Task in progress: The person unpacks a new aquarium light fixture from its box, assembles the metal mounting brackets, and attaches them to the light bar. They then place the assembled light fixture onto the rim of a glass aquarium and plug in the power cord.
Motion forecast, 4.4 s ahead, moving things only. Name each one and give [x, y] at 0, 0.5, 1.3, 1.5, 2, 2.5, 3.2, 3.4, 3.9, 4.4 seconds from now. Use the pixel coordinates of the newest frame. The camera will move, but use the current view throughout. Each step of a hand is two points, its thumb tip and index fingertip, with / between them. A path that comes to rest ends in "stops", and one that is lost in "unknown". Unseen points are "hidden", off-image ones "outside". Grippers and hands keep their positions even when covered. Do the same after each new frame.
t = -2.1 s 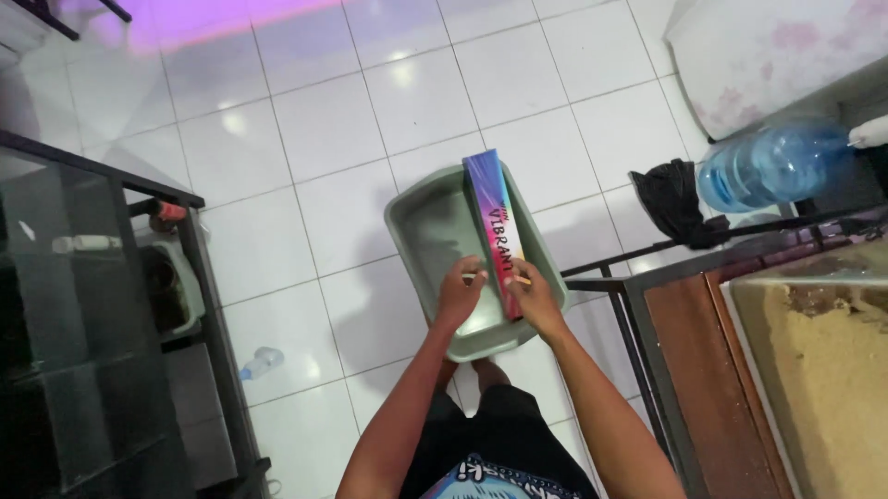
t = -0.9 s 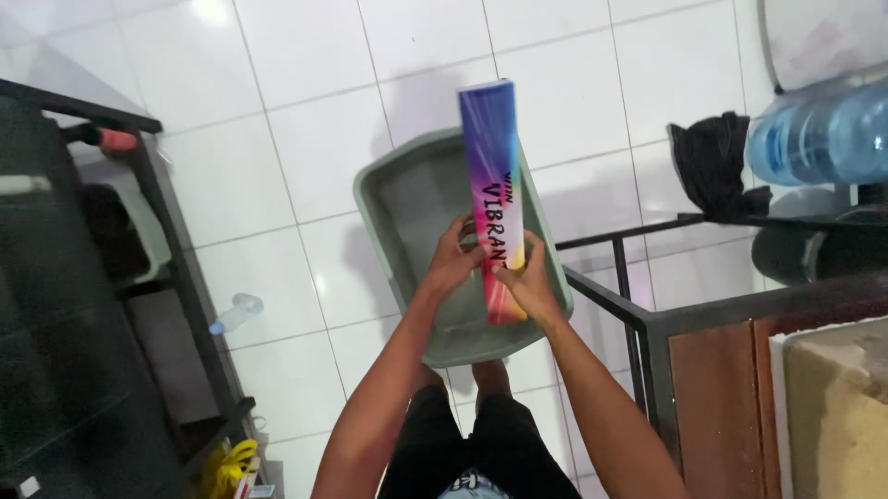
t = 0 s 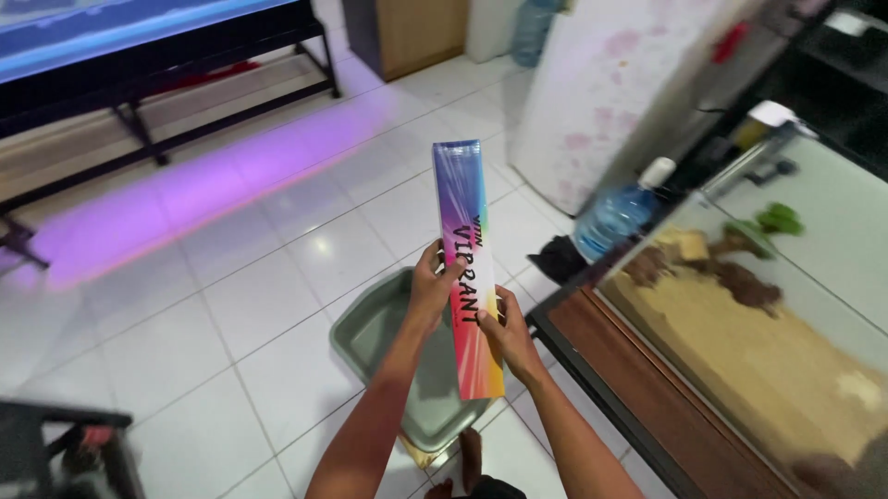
long colorful VIBRANT box: [469, 269] [645, 363] outside outside outside outside outside outside outside outside
left hand: [466, 257]/[444, 237] [666, 344]/[648, 313] outside outside [870, 498]/outside outside outside outside outside outside
right hand: [480, 310]/[491, 284] [632, 408]/[656, 387] outside outside outside outside outside outside outside outside

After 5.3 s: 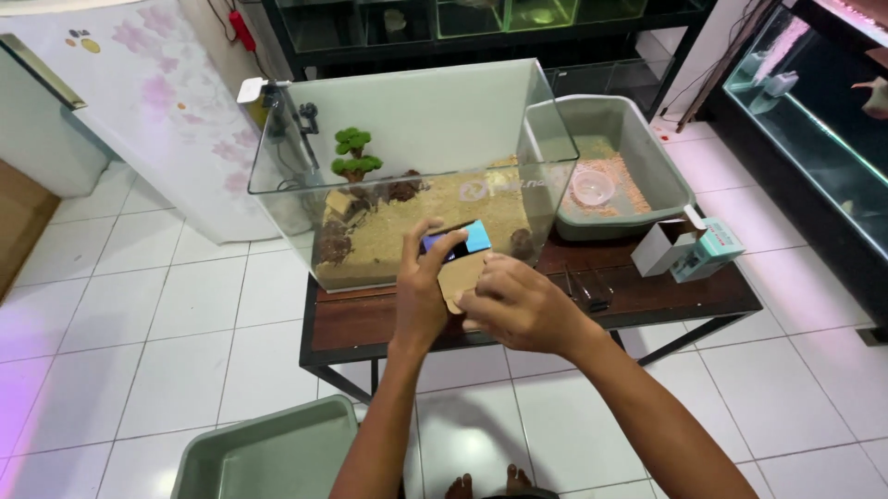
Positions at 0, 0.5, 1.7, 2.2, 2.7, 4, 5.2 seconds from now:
long colorful VIBRANT box: [461, 258] [462, 266] [460, 259] [449, 248] [443, 250] [456, 295] [398, 323]
black light bar with power cord: hidden hidden [476, 236] [462, 221] [452, 227] [506, 271] [543, 352]
left hand: [470, 274]/[463, 233] [474, 269]/[434, 261] [492, 260]/[450, 232] [480, 248]/[441, 207] [470, 257]/[429, 207] [416, 282]/[439, 291] [350, 298]/[353, 304]
right hand: [458, 322]/[462, 304] [476, 245]/[457, 256] [469, 218]/[473, 204] [477, 225]/[471, 214] [467, 238]/[465, 236] [499, 283]/[506, 273] [538, 346]/[529, 325]

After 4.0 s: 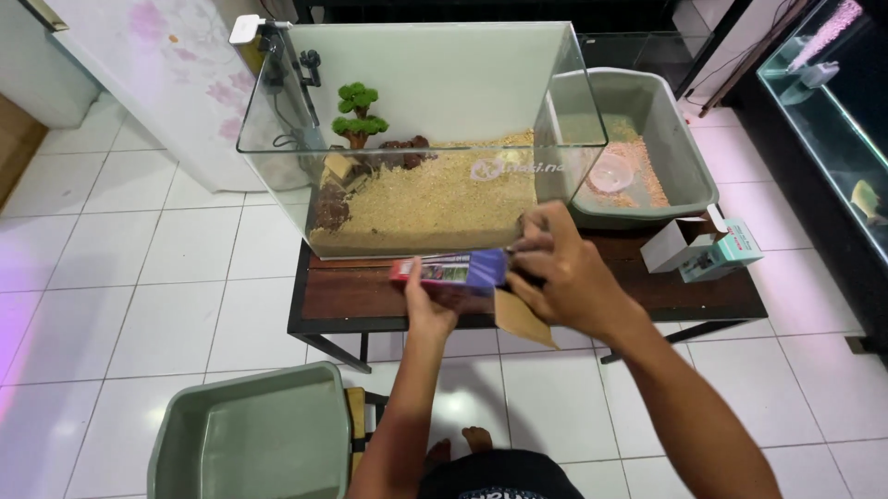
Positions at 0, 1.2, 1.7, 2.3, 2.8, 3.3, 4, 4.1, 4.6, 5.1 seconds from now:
long colorful VIBRANT box: [455, 272] [409, 287] [406, 298] [377, 281] [363, 277] [353, 286] [405, 278] [406, 276] [381, 263] [381, 263]
black light bar with power cord: [513, 261] [540, 341] [530, 326] [526, 310] [534, 306] [564, 295] [518, 286] [508, 287] [421, 281] [404, 287]
clear plastic sleeve: hidden [548, 318] [540, 315] [530, 311] [538, 307] [568, 296] [522, 287] [512, 287] [427, 282] [410, 287]
left hand: [415, 256]/[438, 267] [344, 267]/[347, 273] [344, 287]/[343, 299] [316, 274]/[308, 294] [305, 274]/[299, 297] [297, 295]/[294, 326] [365, 285]/[335, 311] [375, 293]/[336, 310] [411, 301]/[418, 292] [409, 282]/[406, 293]
right hand: [505, 273]/[513, 263] [535, 335]/[528, 313] [510, 360]/[512, 285] [543, 335]/[515, 291] [595, 332]/[563, 289] [624, 338]/[611, 283] [593, 323]/[571, 274] [584, 323]/[561, 273] [496, 317]/[467, 269] [459, 319]/[441, 271]

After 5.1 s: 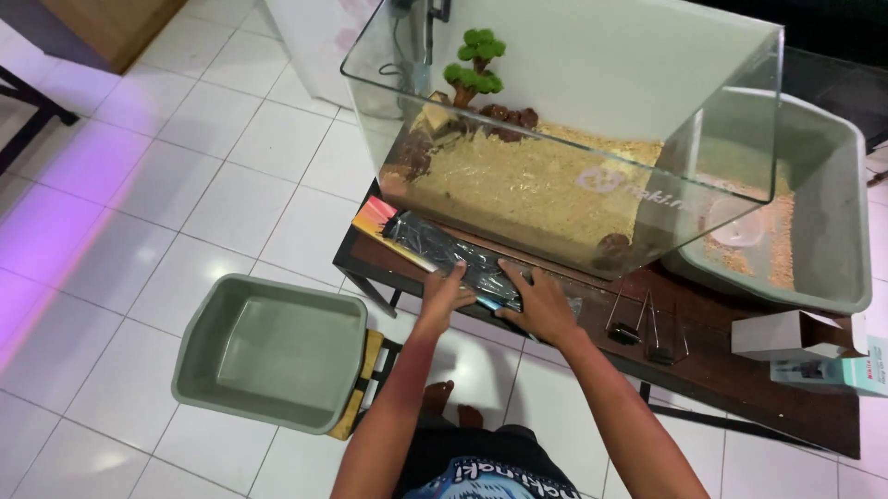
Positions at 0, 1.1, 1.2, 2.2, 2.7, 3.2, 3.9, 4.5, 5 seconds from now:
black light bar with power cord: [458, 262] [475, 267] [470, 267] [441, 259] [449, 260] [418, 245] [391, 266] [460, 280] [484, 280]
clear plastic sleeve: [463, 265] [480, 270] [477, 271] [452, 266] [471, 268] [551, 292] [538, 271] [522, 252] [522, 252]
left hand: [464, 259]/[458, 267] [397, 229]/[387, 219] [401, 231]/[388, 219] [362, 208]/[380, 197] [344, 201]/[365, 189] [308, 198]/[328, 189] [280, 218]/[301, 212] [352, 210]/[379, 205] [391, 209]/[412, 201]
right hand: [500, 316]/[501, 261] [531, 324]/[542, 277] [519, 323]/[529, 273] [494, 314]/[505, 261] [518, 323]/[532, 255] [629, 315]/[636, 290] [603, 299]/[603, 292] [523, 295]/[531, 237] [477, 310]/[473, 252]

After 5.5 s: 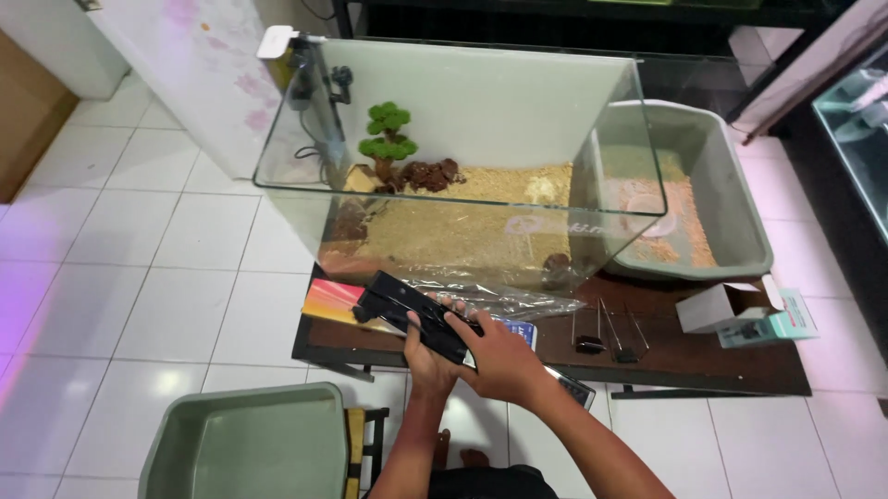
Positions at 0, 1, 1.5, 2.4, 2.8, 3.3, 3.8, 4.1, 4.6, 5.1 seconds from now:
black light bar with power cord: [472, 341] [436, 336] [381, 326] [469, 357] [440, 353] [402, 338] [379, 340] [379, 338] [385, 341] [389, 341]
metal wire bracket with black foot: [624, 337] [624, 337] [624, 337] [622, 335] [649, 322] [561, 394] [514, 392] [515, 390] [540, 401] [554, 408]
left hand: [409, 310]/[434, 293] [399, 292]/[401, 302] [342, 277]/[354, 281] [400, 342]/[422, 327] [387, 343]/[408, 335] [348, 324]/[352, 317] [323, 343]/[340, 319] [324, 339]/[339, 314] [328, 342]/[337, 315] [328, 342]/[331, 309]
right hand: [455, 372]/[448, 317] [480, 346]/[458, 307] [494, 376]/[493, 338] [615, 344]/[621, 331] [644, 335]/[652, 322] [595, 442]/[579, 361] [535, 431]/[535, 365] [535, 431]/[535, 365] [568, 444]/[540, 360] [571, 449]/[556, 371]

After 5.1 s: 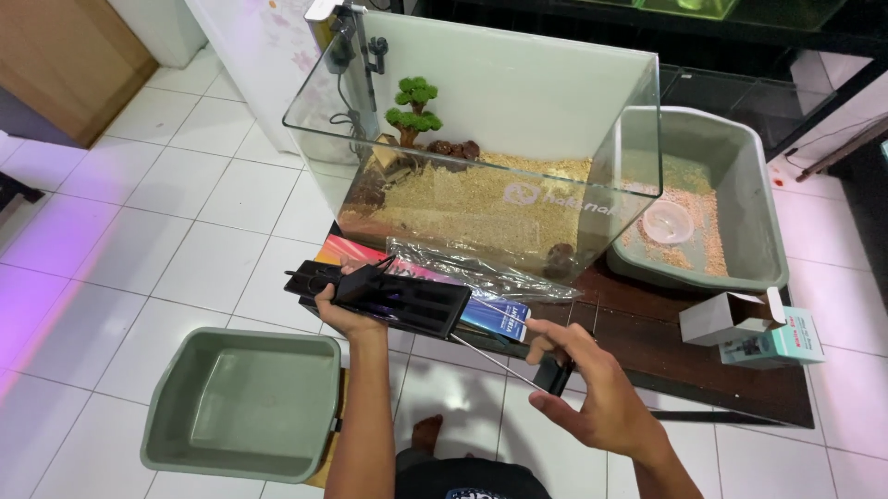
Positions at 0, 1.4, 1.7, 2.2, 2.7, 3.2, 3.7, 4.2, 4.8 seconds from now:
black light bar with power cord: [388, 297] [427, 291] [428, 292] [428, 291] [429, 295] [429, 288] stops
metal wire bracket with black foot: [519, 353] [555, 363] [559, 366] [556, 371] [557, 383] [543, 350] [530, 344] [498, 342] [503, 349]
left hand: [332, 286]/[341, 259] [386, 278]/[391, 255] [389, 281]/[397, 253] [392, 280]/[398, 244] [396, 284]/[401, 255] [399, 276]/[396, 252] [397, 274]/[407, 252] [391, 272]/[399, 252] [401, 275]/[400, 246]
right hand: [528, 393]/[528, 323] [568, 395]/[564, 335] [568, 395]/[568, 337] [561, 394]/[562, 339] [561, 412]/[560, 351] [523, 372]/[523, 359] [496, 356]/[507, 343] [495, 352]/[493, 300] [522, 321]/[510, 272]

